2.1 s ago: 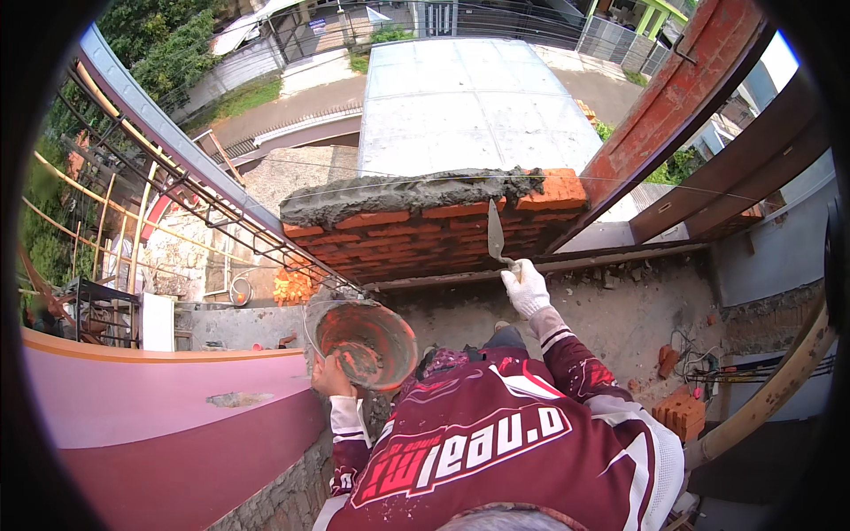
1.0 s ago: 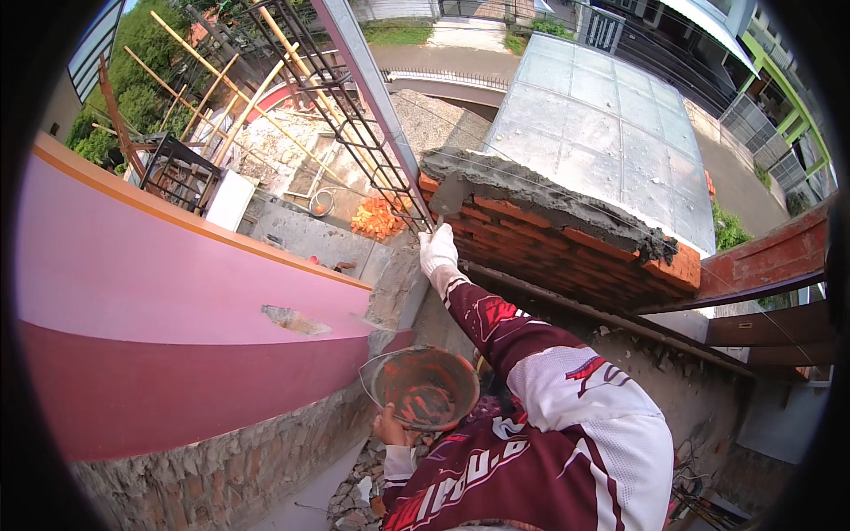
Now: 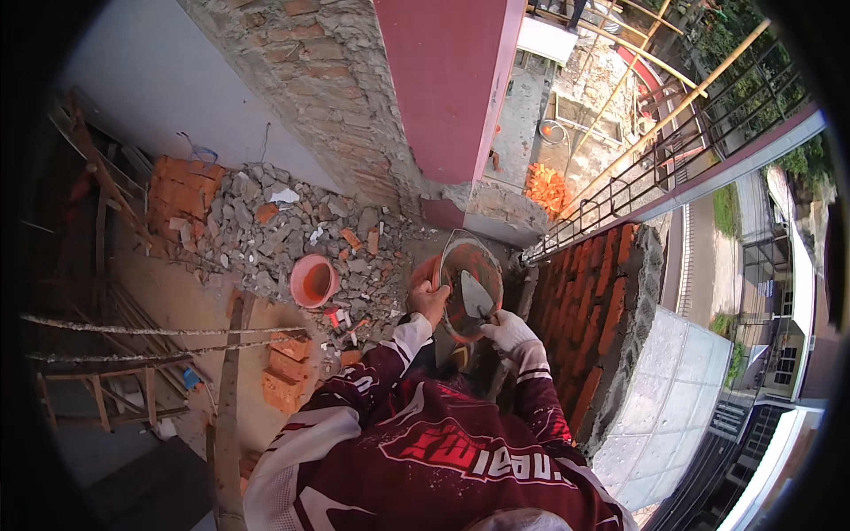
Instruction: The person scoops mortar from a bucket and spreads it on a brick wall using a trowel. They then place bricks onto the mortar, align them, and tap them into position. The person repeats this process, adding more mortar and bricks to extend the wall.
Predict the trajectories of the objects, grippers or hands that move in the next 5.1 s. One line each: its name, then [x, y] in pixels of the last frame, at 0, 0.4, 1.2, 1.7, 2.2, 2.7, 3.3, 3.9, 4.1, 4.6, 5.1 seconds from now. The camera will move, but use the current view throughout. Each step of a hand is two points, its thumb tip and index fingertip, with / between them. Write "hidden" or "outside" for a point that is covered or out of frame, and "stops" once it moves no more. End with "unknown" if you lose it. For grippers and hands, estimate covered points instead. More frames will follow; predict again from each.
steel trowel with wooden handle: [477, 300] [462, 343] [477, 365] [455, 331] [464, 359] [480, 371] [466, 349] [478, 322] [462, 331] [449, 337] [457, 334]
empty mortar-stained pink bucket: [469, 285] [423, 326] [374, 340] [312, 408] [200, 343] stops
pink bucket full of mortar: hidden [363, 395] [363, 395] [363, 395] [363, 395] [363, 393] [412, 320] [449, 301] stops
left hand: [445, 287]/[437, 296] [386, 338]/[386, 342] [357, 368]/[363, 369] [287, 434]/[291, 430] [344, 405]/[361, 411] [346, 412]/[359, 412] [424, 341]/[416, 352] [434, 297]/[428, 306] [434, 307]/[427, 315] [439, 337]/[436, 331] [435, 288]/[429, 295]
right hand: [483, 328]/[491, 323] [454, 343]/[459, 342] [484, 383]/[493, 381] [460, 345]/[467, 343] [470, 375]/[477, 373] [483, 386]/[495, 384] [466, 371]/[474, 366] [478, 340]/[483, 340] [460, 339]/[465, 340] [445, 343]/[451, 340] [455, 340]/[461, 337]

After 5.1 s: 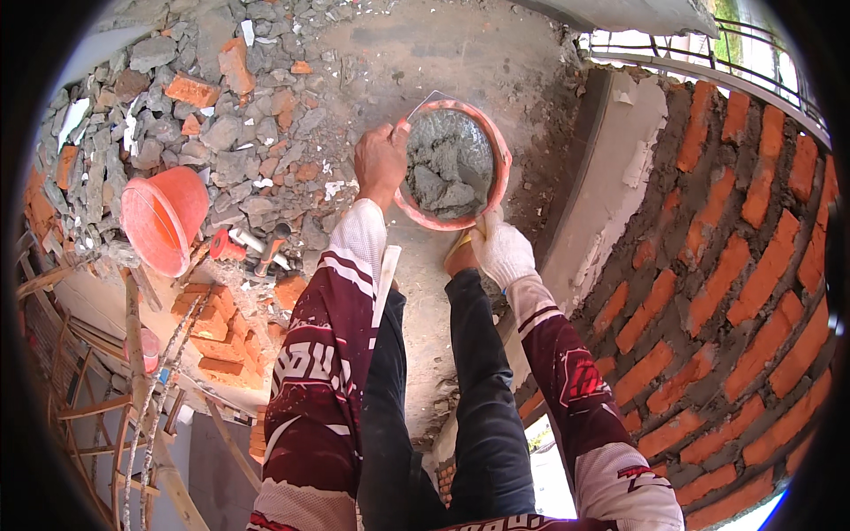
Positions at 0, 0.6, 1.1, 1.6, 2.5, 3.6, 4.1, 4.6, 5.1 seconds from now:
steel trowel with wooden handle: [477, 216] [468, 182] [454, 212] [438, 198] [453, 209] [477, 244] stops
left hand: [406, 123]/[394, 140] [372, 147]/[366, 163] [343, 374]/[337, 365] [391, 396]/[372, 374] [366, 203]/[361, 208] [410, 402]/[392, 378] [403, 416]/[390, 390] [391, 448]/[402, 415] [338, 459]/[337, 441]
right hand: [473, 230]/[483, 217] [476, 229]/[481, 207] [451, 231]/[457, 224] [442, 213]/[449, 209] [461, 238]/[468, 232] [500, 423]/[495, 411] [474, 381]/[468, 371] [344, 311]/[354, 308] [301, 471]/[304, 465]

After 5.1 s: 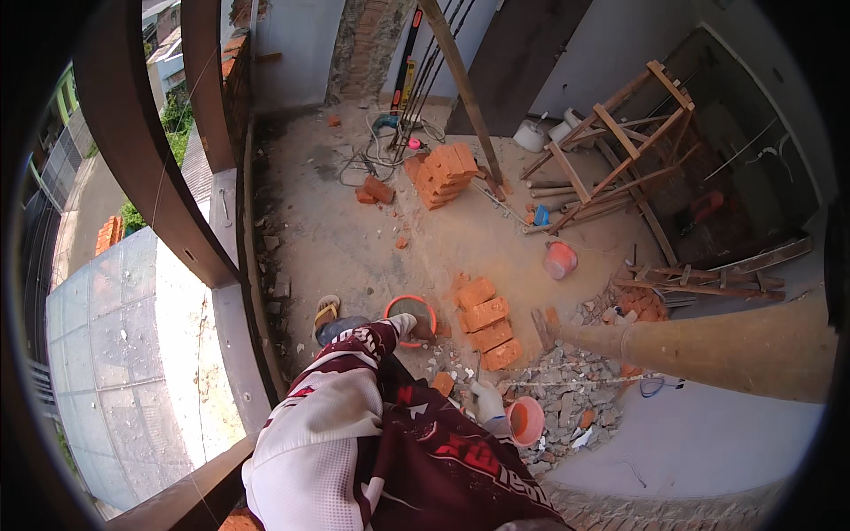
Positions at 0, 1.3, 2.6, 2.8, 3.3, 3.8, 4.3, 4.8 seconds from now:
bent metal rod: hidden hidden [411, 182] [398, 177] [312, 208] [327, 226] [322, 301] [342, 391]
left hand: [432, 344]/[425, 337] [314, 234]/[320, 236] [375, 160]/[375, 170] [373, 184]/[370, 196] [367, 276]/[356, 306] [387, 283]/[385, 297] [392, 300]/[404, 300] [402, 376]/[401, 370]
right hand: [473, 383]/[469, 384] [378, 187]/[382, 188] [412, 186]/[418, 189] [402, 184]/[406, 188] [332, 201]/[334, 201] [331, 206]/[329, 205] [328, 273]/[328, 269] [348, 378]/[346, 371]

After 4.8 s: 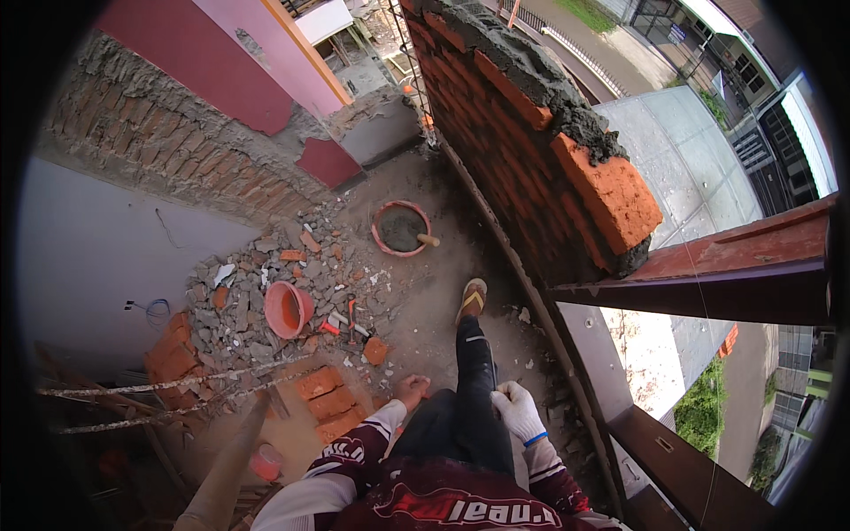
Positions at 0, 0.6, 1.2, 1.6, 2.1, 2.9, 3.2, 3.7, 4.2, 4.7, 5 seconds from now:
steel trowel with wooden handle: [424, 238] [424, 238] [421, 225] [417, 245] [398, 218] outside outside outside outside [378, 192] hidden
bent metal rod: [497, 376] [379, 353] [367, 350] [361, 352] [350, 320] [308, 224] [305, 163] [324, 142] [319, 114] [317, 134] [333, 99]
left hand: [428, 379]/[428, 381] [365, 344]/[382, 346] [360, 344]/[378, 344] [356, 345]/[372, 347] [341, 312]/[358, 316] [297, 210]/[310, 217] [297, 152]/[313, 158] [313, 129]/[330, 135] [320, 101]/[336, 108] [321, 122]/[333, 133] [342, 89]/[352, 100]
right hand: [493, 394]/[495, 398] [432, 249]/[438, 243] [437, 238]/[448, 235] [419, 252]/[432, 253] [414, 233]/[427, 236] outside outside outside outside [389, 198]/[402, 205] [364, 120]/[376, 109]

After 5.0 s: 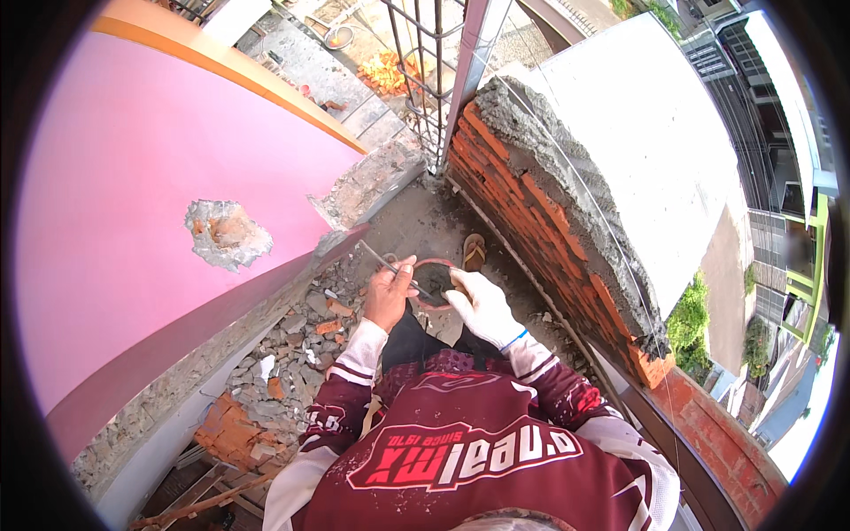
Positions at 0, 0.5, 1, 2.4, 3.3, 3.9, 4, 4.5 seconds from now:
bent metal rod: [396, 271] [656, 121] [524, 86] [526, 112] stops
left hand: [407, 263]/[415, 259] [631, 208]/[606, 175] [425, 81]/[428, 80] [500, 77]/[499, 88] [498, 72]/[500, 79] [497, 75]/[498, 77] stops
right hand: [451, 300]/[454, 275] [640, 204]/[637, 184] [540, 109]/[545, 102] [549, 127]/[562, 125] [520, 80]/[518, 73] [506, 92]/[508, 90] [505, 94]/[510, 94] [504, 80]/[499, 84]

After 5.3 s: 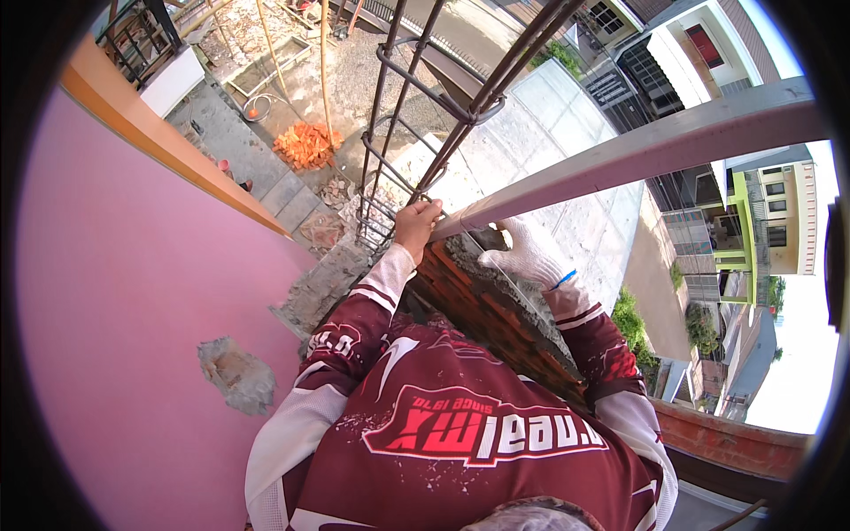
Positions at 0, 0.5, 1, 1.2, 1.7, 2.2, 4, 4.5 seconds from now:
left hand: [439, 203]/[440, 212] [433, 204]/[438, 208] [383, 259]/[385, 256] [375, 314]/[377, 312] [395, 402]/[377, 406] [411, 427]/[397, 434] [445, 437]/[440, 442] [432, 475]/[436, 484]
right hand: [481, 260]/[490, 215] [476, 258]/[483, 229] [558, 272]/[554, 255] [558, 316]/[553, 297] [532, 315]/[524, 296] [470, 419]/[459, 411] [433, 353]/[435, 345] [442, 381]/[442, 375]

